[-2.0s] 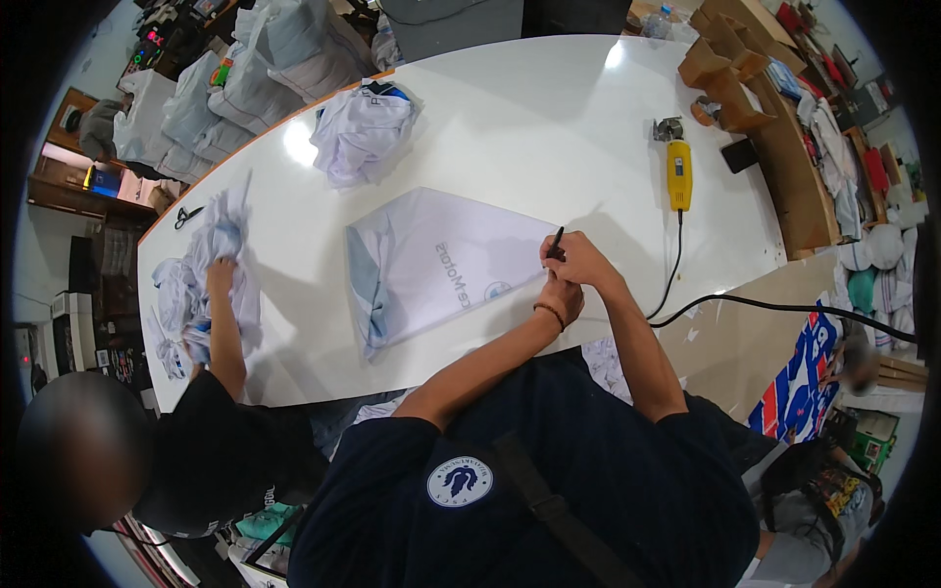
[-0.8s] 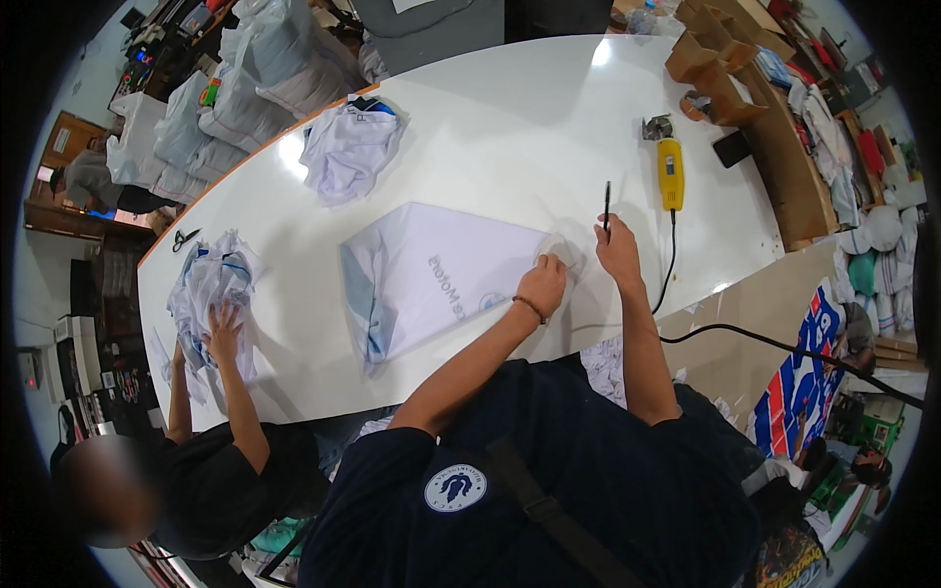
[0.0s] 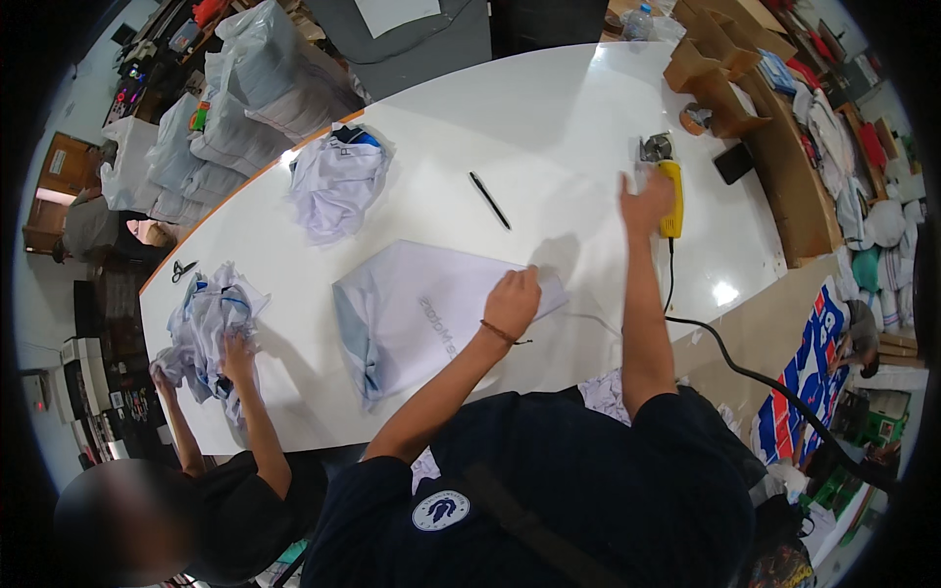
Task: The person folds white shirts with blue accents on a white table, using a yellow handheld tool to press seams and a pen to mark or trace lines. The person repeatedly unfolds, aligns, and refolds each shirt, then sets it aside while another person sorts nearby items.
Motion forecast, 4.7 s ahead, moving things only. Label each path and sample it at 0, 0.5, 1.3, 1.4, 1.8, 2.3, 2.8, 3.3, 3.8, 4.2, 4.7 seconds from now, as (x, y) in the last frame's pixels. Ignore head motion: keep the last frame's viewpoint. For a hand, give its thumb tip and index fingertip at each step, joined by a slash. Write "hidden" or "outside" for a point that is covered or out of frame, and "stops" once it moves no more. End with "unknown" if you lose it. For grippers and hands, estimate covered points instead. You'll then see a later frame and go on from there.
yellow electric rotary cutter: (669, 191) (663, 209) (590, 383) (577, 384) (562, 370) (563, 360) (564, 356) (562, 350) (559, 346) stops
quarter-circle paper template: (540, 265) (448, 220) stops
left hand: (529, 284)/(528, 270) (445, 233)/(434, 221) (327, 311)/(314, 308) (327, 309)/(314, 310) (343, 309)/(317, 309) (345, 310)/(318, 311) stops
right hand: (621, 176)/(645, 168) (654, 215)/(660, 216) (577, 406)/(597, 383) (567, 408)/(587, 383) (555, 396)/(578, 368) (558, 386)/(576, 361) (558, 381)/(575, 356) (555, 376)/(573, 350) (550, 372)/(568, 350) (546, 371)/(564, 352) (538, 369)/(558, 352)

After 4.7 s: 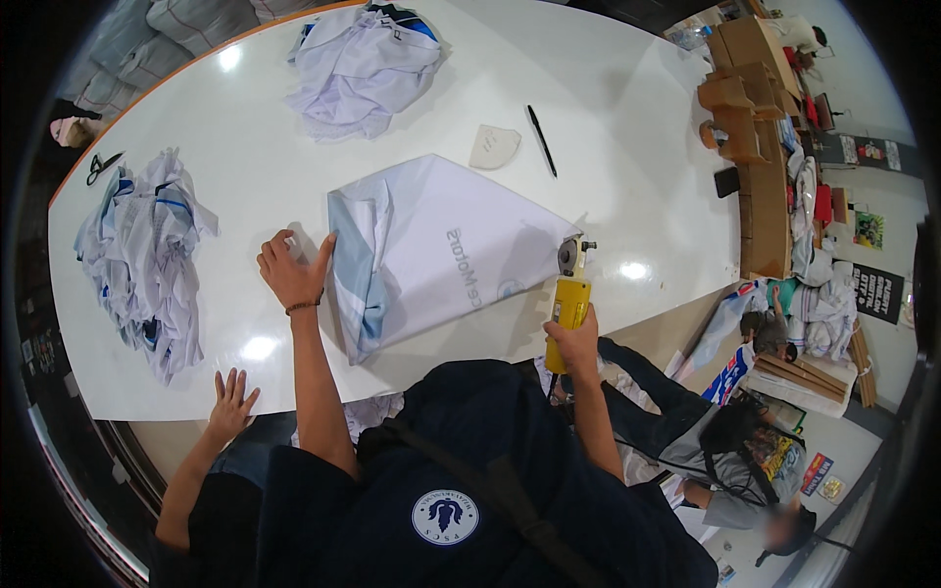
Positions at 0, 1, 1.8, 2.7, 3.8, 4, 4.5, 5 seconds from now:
yellow electric rotary cutter: (570, 301) (568, 292) (567, 285) (574, 275) (662, 219) (667, 212) (673, 219) (673, 219)
white and blue printed shirt panel: (438, 247) (437, 247) (435, 247) (437, 247) (269, 305) (148, 346) (159, 332) (159, 332)
left hand: (331, 238)/(290, 233) (334, 240)/(292, 236) (335, 242)/(293, 239) (333, 242)/(293, 237) (208, 301)/(187, 292) (120, 340)/(106, 352) (318, 174)/(298, 161) (358, 78)/(357, 59)
right hand: (550, 324)/(566, 309) (548, 303)/(561, 301) (545, 291)/(558, 292) (557, 269)/(564, 273) (661, 217)/(656, 219) (666, 212)/(669, 210) (572, 240)/(586, 219) (575, 343)/(575, 323)

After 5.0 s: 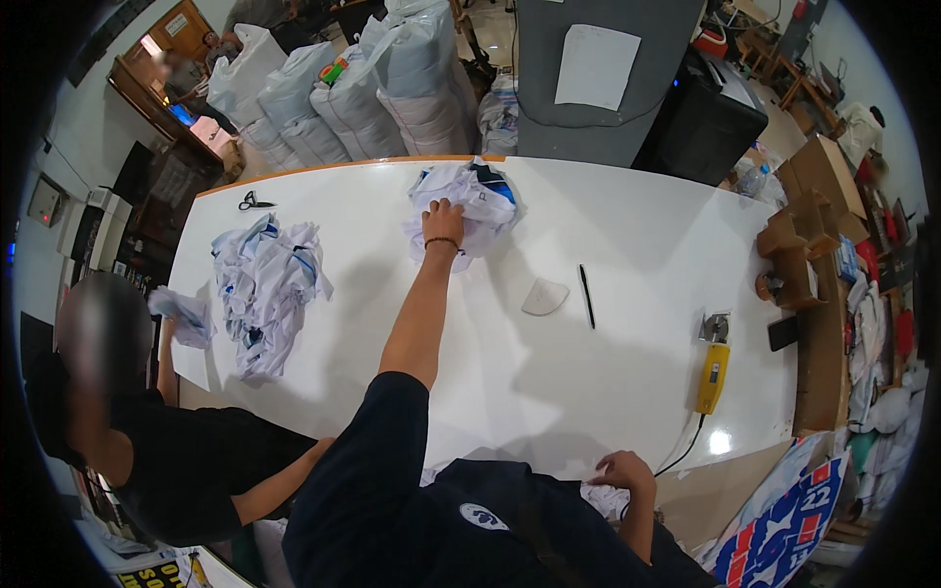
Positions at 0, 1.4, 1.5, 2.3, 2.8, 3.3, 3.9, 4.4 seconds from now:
black pen: (587, 295) (587, 295) (587, 295) (587, 295) (587, 295) (587, 295) (587, 295) (598, 256)
white and blue printed shirt panel: (463, 209) (464, 480) (491, 512) (696, 420) outside (502, 429) (482, 406) (467, 401)
left hand: (461, 221)/(462, 205) (420, 284)/(427, 267) (498, 411)/(507, 390) (611, 409)/(596, 375) (309, 515)/(307, 460) (408, 334)/(402, 326) (431, 351)/(423, 340) (402, 319)/(392, 309)
right hand: (593, 481)/(601, 465) (533, 534)/(549, 517) (528, 534)/(546, 507) (861, 507)/(873, 433) (794, 579)/(783, 566) (613, 340)/(619, 335) (590, 284)/(582, 271) (572, 292)/(566, 274)

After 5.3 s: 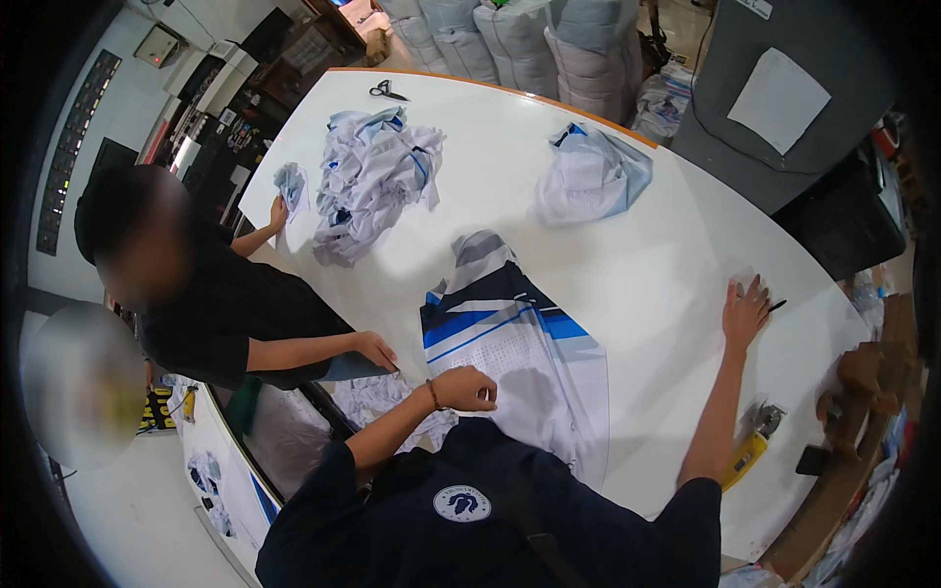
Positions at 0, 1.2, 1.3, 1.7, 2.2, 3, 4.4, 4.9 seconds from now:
black pen: (767, 310) (773, 338) stops
white and blue printed shirt panel: (518, 360) (571, 354) (576, 345) (568, 373) (587, 387) (546, 374) (542, 440) (590, 349)
left hand: (493, 408)/(489, 401) (506, 308)/(508, 305) (519, 313)/(519, 309) (506, 333)/(522, 309) (491, 202)/(500, 197) (536, 362)/(553, 351) (322, 336)/(303, 275) (407, 312)/(420, 302)
right hand: (732, 290)/(754, 281) (671, 391)/(683, 389) (610, 397)/(622, 395) (621, 412)/(623, 412) (728, 420)/(742, 422) (573, 387)/(582, 385) (654, 555)/(661, 563) (605, 483)/(608, 480)

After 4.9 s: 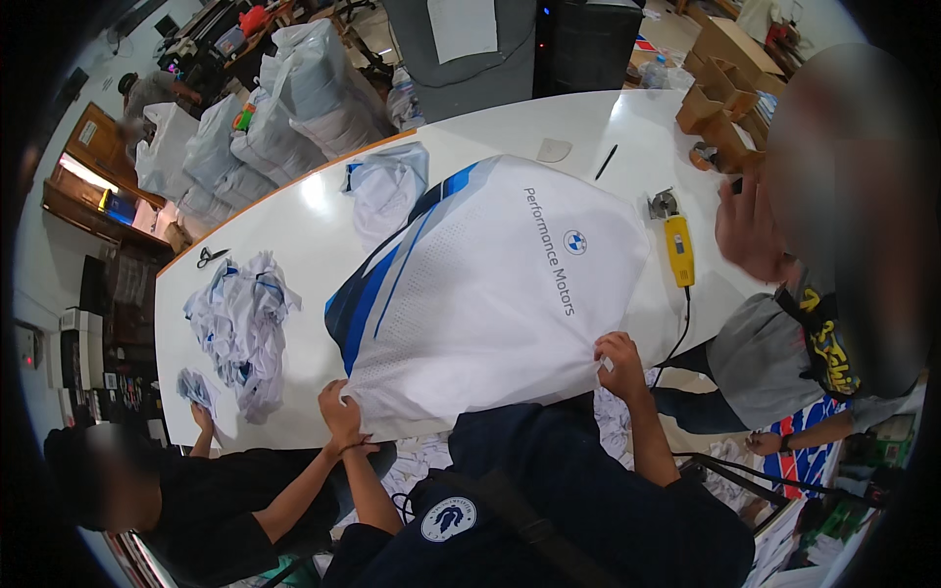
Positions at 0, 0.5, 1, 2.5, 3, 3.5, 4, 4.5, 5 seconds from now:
white and blue printed shirt panel: (488, 294) (490, 294) (499, 307) (488, 279) (487, 313) (462, 298) (459, 299) (470, 298) (472, 294)
left hand: (346, 399)/(348, 383) (418, 411)/(413, 406) (361, 403)/(355, 390) (328, 409)/(331, 399) (326, 400)/(330, 394) (324, 317)/(324, 316) (326, 313)/(322, 316) (352, 356)/(332, 353) (346, 382)/(330, 371)
right hand: (605, 363)/(602, 358) (613, 350)/(609, 342) (643, 331)/(640, 321) (644, 323)/(642, 316) (645, 323)/(647, 318) (564, 226)/(566, 220) (555, 227)/(560, 221) (596, 264)/(603, 239) (634, 287)/(635, 274)

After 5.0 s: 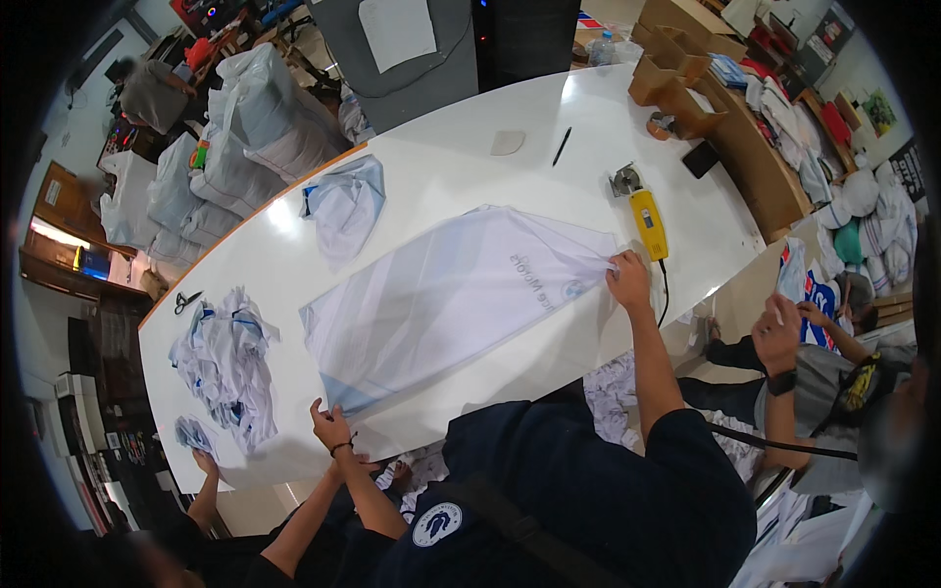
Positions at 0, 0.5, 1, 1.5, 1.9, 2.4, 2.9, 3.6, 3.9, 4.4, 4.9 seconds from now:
white and blue printed shirt panel: (445, 304) (448, 309) (465, 327) (450, 332) (447, 332) (451, 328) (452, 334) (438, 323) stops
left hand: (336, 409)/(319, 400) (331, 417)/(318, 409) (351, 420)/(335, 419) (333, 344)/(316, 341) (315, 333)/(311, 336) (315, 321)/(312, 326) (326, 340)/(307, 346) (303, 336)/(286, 340) (348, 352)/(325, 350) stops
right hand: (610, 272)/(610, 259) (633, 254)/(632, 253) (630, 273)/(633, 265) (509, 239)/(512, 230) (513, 237)/(517, 235) (514, 232)/(519, 229) (511, 268)/(512, 257) (585, 287)/(597, 273) (617, 305)/(627, 308) (618, 301)/(623, 307) (631, 298)/(637, 288)

